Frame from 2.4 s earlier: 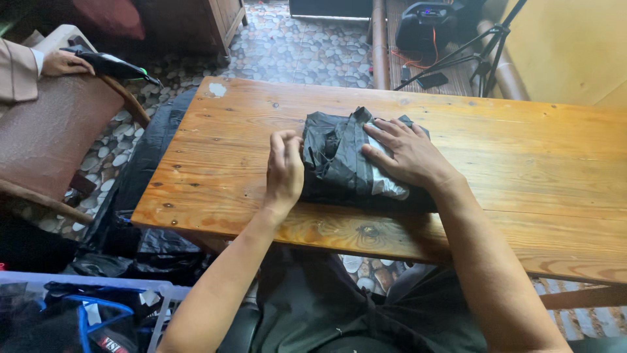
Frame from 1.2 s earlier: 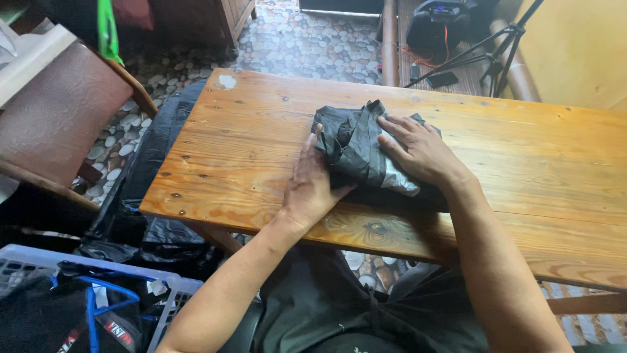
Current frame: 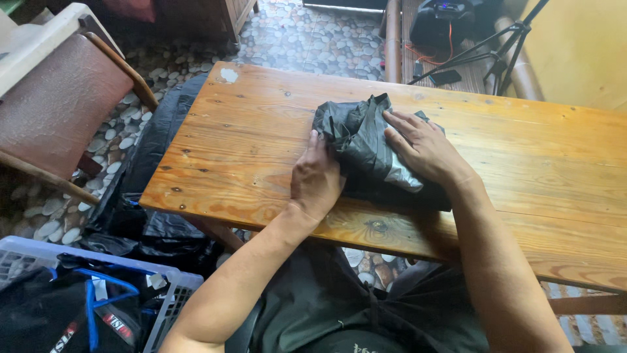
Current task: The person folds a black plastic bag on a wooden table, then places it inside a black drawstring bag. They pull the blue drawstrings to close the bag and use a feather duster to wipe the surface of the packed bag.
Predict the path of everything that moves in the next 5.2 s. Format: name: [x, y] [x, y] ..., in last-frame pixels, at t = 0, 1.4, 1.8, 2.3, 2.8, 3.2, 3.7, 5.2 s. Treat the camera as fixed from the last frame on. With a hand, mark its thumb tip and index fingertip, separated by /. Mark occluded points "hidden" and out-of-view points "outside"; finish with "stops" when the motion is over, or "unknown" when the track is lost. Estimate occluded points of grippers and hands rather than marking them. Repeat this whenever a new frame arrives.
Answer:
left hand: [339, 182]/[329, 151] [338, 177]/[332, 132] [343, 177]/[337, 131] [342, 183]/[352, 142] [365, 160]/[358, 146] [363, 167]/[369, 129] [374, 165]/[376, 132] [373, 166]/[371, 136]
right hand: [385, 132]/[382, 117] [366, 156]/[371, 136] [366, 157]/[372, 141] [367, 162]/[372, 143] [378, 152]/[378, 146] [380, 151]/[379, 135] [376, 159]/[379, 131] [398, 166]/[410, 148]

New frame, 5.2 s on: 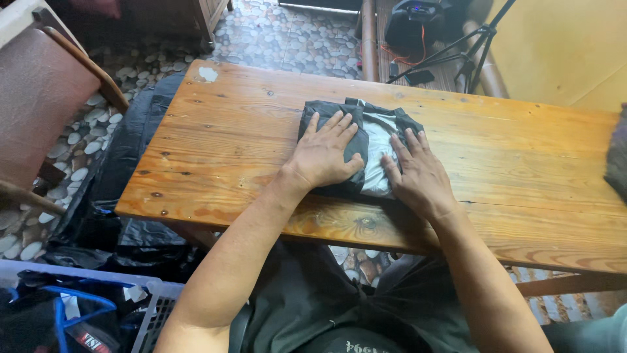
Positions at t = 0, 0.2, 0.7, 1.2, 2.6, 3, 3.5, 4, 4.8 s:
black folded plastic bag: [364, 149] [363, 149] [362, 151] [365, 150] [335, 138] [334, 137] [376, 121] [384, 123] [376, 124]
left hand: [359, 163]/[356, 133] [360, 164]/[357, 135] [360, 166]/[356, 137] [359, 167]/[355, 137] [330, 114]/[309, 108] [337, 123]/[305, 111] [369, 163]/[339, 104] [374, 171]/[341, 109] [371, 170]/[343, 111]
right hand: [383, 162]/[393, 144] [388, 155]/[396, 137] [382, 137]/[394, 123] [413, 132]/[432, 129] [344, 192]/[327, 149] [341, 194]/[337, 148] [373, 163]/[392, 120] [402, 144]/[444, 95] [398, 137]/[406, 122]

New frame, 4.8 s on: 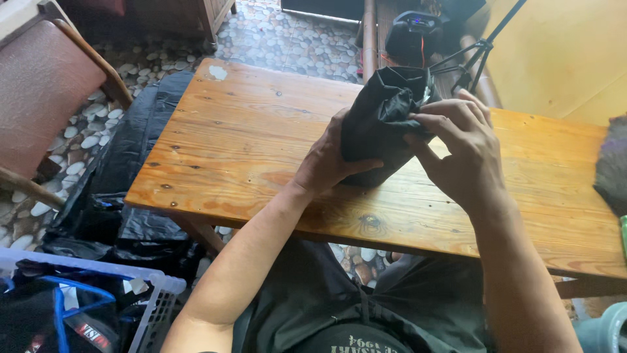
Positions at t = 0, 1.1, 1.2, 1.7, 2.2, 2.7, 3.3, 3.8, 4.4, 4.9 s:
black folded plastic bag: [385, 126] [384, 126] [384, 126] [389, 126] [394, 146] [400, 168] [409, 164] stops
left hand: [378, 170]/[352, 113] [378, 167]/[355, 114] [378, 168]/[356, 115] [381, 170]/[359, 114] [391, 173]/[387, 123] [396, 135]/[365, 146] [356, 151]/[354, 148] [374, 152]/[357, 143] [373, 144]/[374, 136] [366, 141]/[356, 146]
right hand: [406, 139]/[415, 124] [404, 146]/[410, 140] [405, 148]/[410, 144] [393, 151]/[406, 134] [396, 125]/[427, 101] [422, 137]/[434, 139] [417, 145]/[414, 138] [421, 143]/[416, 138] [428, 144]/[426, 138] [422, 144]/[430, 137]

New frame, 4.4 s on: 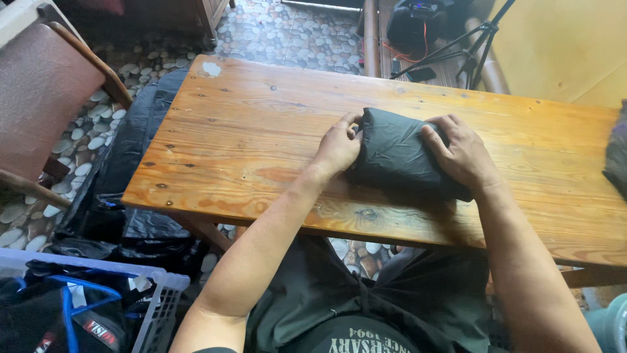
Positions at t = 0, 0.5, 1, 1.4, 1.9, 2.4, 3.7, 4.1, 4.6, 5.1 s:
black folded plastic bag: [407, 154] [406, 154] [410, 153] [410, 153] [413, 159] [409, 156] [411, 163] [423, 167] [415, 177] [414, 167]
left hand: [370, 136]/[370, 127] [362, 133]/[352, 138] [379, 130]/[360, 140] [380, 133]/[364, 137] [381, 137]/[360, 132] [407, 141]/[373, 120] [402, 142]/[383, 138] [402, 164]/[373, 164] [416, 164]/[377, 134] [409, 163]/[369, 133]
right hand: [425, 134]/[424, 127] [419, 134]/[428, 126] [434, 126]/[430, 134] [412, 124]/[413, 126] [393, 116]/[402, 139] [411, 122]/[409, 122] [394, 136]/[408, 134] [398, 125]/[416, 141] [383, 118]/[382, 133] [478, 168]/[473, 167]

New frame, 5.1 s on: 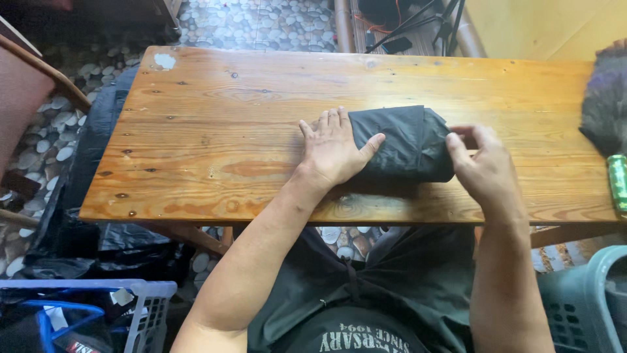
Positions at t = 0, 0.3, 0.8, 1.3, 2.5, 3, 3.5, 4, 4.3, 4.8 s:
black folded plastic bag: [390, 145] [387, 143] [388, 138] [386, 139] [401, 110] [391, 114] stops
left hand: [384, 142]/[341, 115] [385, 137]/[342, 118] [385, 138]/[342, 117] [390, 143]/[342, 125] [382, 162]/[353, 120] [381, 168]/[353, 121] [382, 167]/[352, 121] [381, 168]/[353, 120] [384, 171]/[356, 117] [382, 165]/[355, 117]
right hand: [454, 140]/[449, 139] [443, 150]/[443, 140] [445, 150]/[441, 133] [439, 154]/[446, 146] [429, 133]/[463, 96] [397, 140]/[414, 120] [397, 131]/[406, 115] [381, 157]/[396, 126] [387, 156]/[415, 120] [394, 146]/[390, 94]

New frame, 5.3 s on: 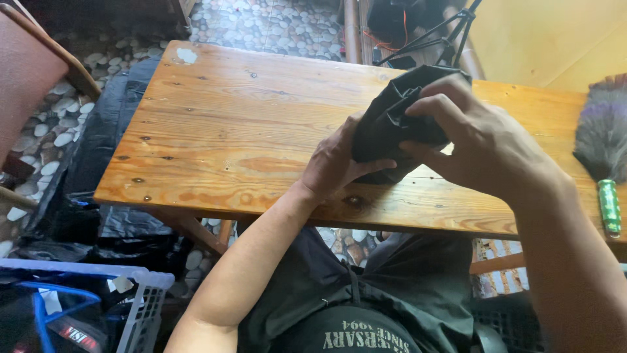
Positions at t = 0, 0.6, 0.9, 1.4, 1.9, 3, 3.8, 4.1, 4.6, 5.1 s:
black folded plastic bag: [404, 124] [405, 121] [411, 123] [404, 122] [403, 125] [387, 159] [386, 155] [385, 155] [388, 148] [391, 137]
left hand: [391, 172]/[370, 126] [391, 170]/[367, 126] [392, 171]/[370, 123] [391, 169]/[367, 124] [393, 172]/[369, 124] [409, 162]/[401, 130] [384, 133]/[371, 126] [384, 135]/[372, 128] [384, 121]/[351, 98] [376, 114]/[351, 113]
right hand: [409, 154]/[416, 116] [443, 148]/[428, 111] [445, 122]/[448, 103] [408, 149]/[426, 115] [413, 146]/[427, 153] [404, 113]/[407, 92] [398, 115]/[400, 132] [397, 115]/[400, 133] [417, 111]/[419, 129] [391, 91]/[392, 86]

